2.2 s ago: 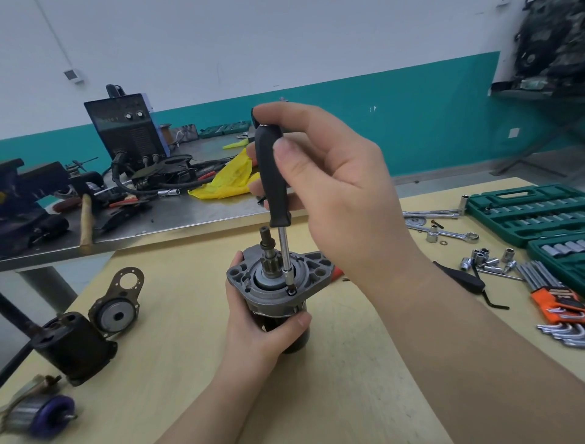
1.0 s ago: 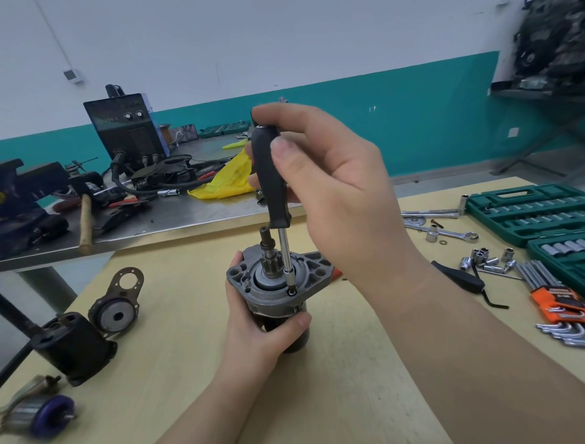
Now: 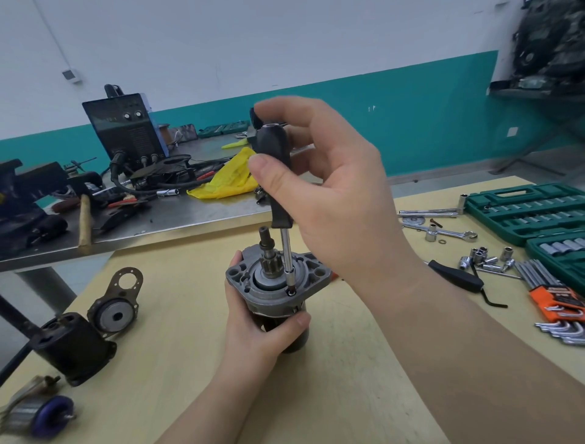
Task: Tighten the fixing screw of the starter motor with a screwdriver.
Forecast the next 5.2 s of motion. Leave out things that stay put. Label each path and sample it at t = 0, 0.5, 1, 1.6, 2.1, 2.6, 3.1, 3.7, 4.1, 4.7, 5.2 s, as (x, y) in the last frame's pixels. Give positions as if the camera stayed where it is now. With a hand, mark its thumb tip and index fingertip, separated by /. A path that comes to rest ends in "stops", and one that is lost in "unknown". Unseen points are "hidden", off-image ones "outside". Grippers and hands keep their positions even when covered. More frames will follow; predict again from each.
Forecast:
right hand: (258, 157)/(261, 116) (273, 148)/(256, 120) (268, 153)/(254, 118) (269, 149)/(258, 122) (278, 149)/(254, 121) (258, 163)/(256, 125) (259, 149)/(254, 126) (258, 159)/(258, 127) (254, 160)/(260, 126) (271, 147)/(252, 127) (255, 165)/(252, 129)

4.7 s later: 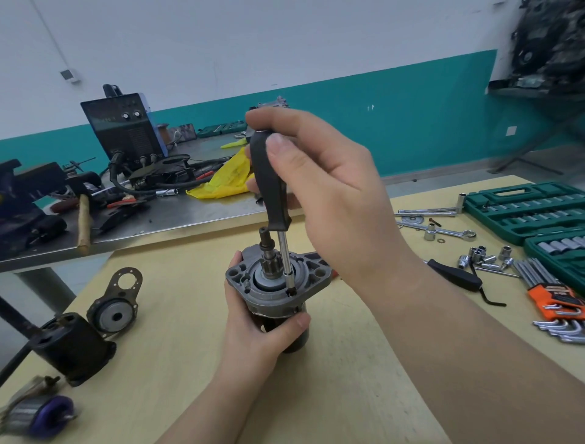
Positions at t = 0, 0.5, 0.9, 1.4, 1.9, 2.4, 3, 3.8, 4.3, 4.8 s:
right hand: (270, 147)/(251, 127) (254, 164)/(250, 129) (251, 165)/(252, 129) (259, 148)/(249, 129) (268, 152)/(253, 131) (261, 159)/(252, 133) (261, 151)/(249, 130) (271, 149)/(253, 131) (254, 160)/(251, 134) (256, 153)/(252, 135)

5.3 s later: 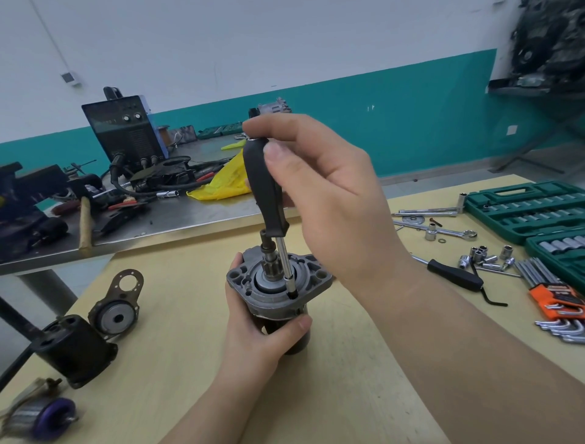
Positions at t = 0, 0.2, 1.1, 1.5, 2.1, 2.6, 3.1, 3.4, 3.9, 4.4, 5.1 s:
black-handled screwdriver: (273, 214) (275, 216) (272, 215) (278, 220) (273, 222) (273, 225) (273, 218) (272, 224) (277, 229) (277, 231) (276, 217)
right hand: (269, 150)/(249, 135) (249, 164)/(255, 137) (261, 159)/(248, 137) (247, 171)/(251, 141) (244, 183)/(239, 147) (251, 180)/(242, 142) (258, 184)/(244, 155) (240, 190)/(245, 167) (230, 190)/(255, 172) (239, 190)/(253, 158) (271, 266)/(287, 255)

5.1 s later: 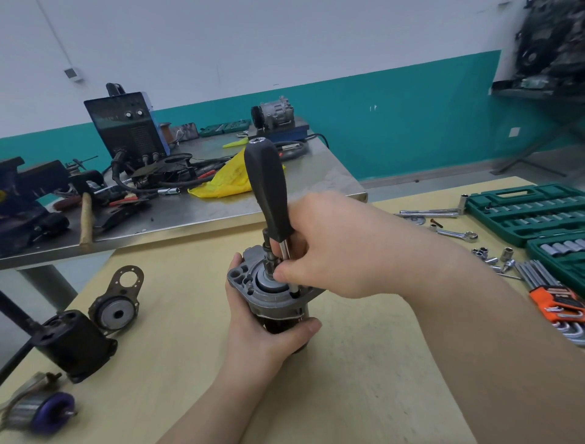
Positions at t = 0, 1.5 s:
black-handled screwdriver: (277, 215) (254, 231)
starter motor with grey housing: (276, 295) (276, 307)
left hand: (313, 326)/(246, 255) (309, 349)/(303, 306)
right hand: (271, 265)/(288, 253) (259, 257)/(253, 251)

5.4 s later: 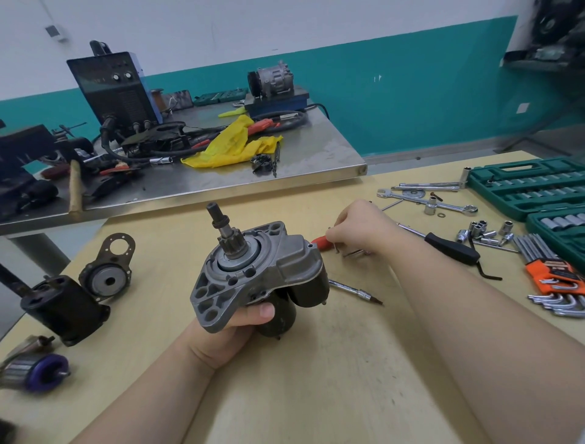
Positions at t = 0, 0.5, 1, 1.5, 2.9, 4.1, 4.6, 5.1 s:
starter motor with grey housing: hidden hidden (263, 274) (262, 274) (239, 262) (245, 277) (246, 276) (253, 269)
long silver screw: (335, 245) (324, 222) (293, 192) (264, 186) (241, 236) (244, 260) (246, 258) (253, 258)
right hand: (329, 236)/(338, 242) (329, 215)/(326, 219) (297, 193)/(298, 192) (271, 189)/(267, 185) (242, 230)/(236, 218) (237, 247)/(229, 241) (240, 251)/(231, 250) (241, 217)/(249, 222)

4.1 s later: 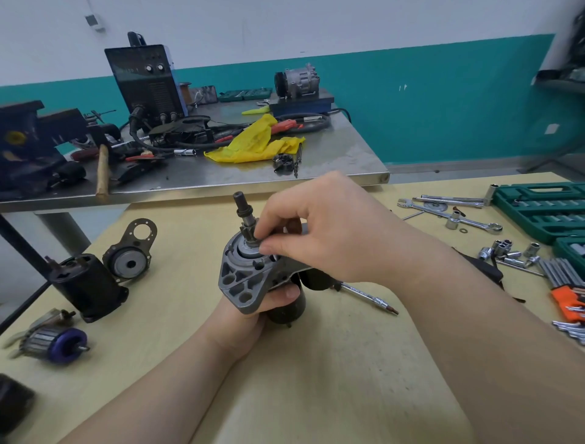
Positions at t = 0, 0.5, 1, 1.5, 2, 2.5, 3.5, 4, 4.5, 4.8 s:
black-handled screwdriver: (343, 286) (343, 286) (343, 286) (343, 286) (353, 285) (342, 124) (292, 110) (286, 102) (244, 65) (260, 35)
starter motor with grey housing: (266, 272) (266, 272) (273, 266) (279, 260) (280, 261) (285, 260) (283, 263) stops
long silver screw: (271, 255) (272, 253) (274, 255) (271, 256) (272, 255) (285, 254) (288, 257) stops
left hand: (298, 278)/(290, 241) (294, 280)/(285, 242) (296, 284)/(288, 244) (296, 278)/(288, 237) (299, 283)/(292, 239) (308, 280)/(298, 240) (293, 294)/(281, 267) (301, 297)/(290, 253) (317, 297)/(301, 259) (307, 299)/(307, 278)
right hand: (265, 241)/(258, 235) (268, 246)/(258, 244) (272, 212)/(279, 218) (334, 251)/(337, 256) (334, 279)/(349, 276) (332, 135)/(333, 135) (283, 149)/(282, 127) (266, 150)/(285, 18) (243, 96)/(241, 33) (244, 86)/(242, 38)

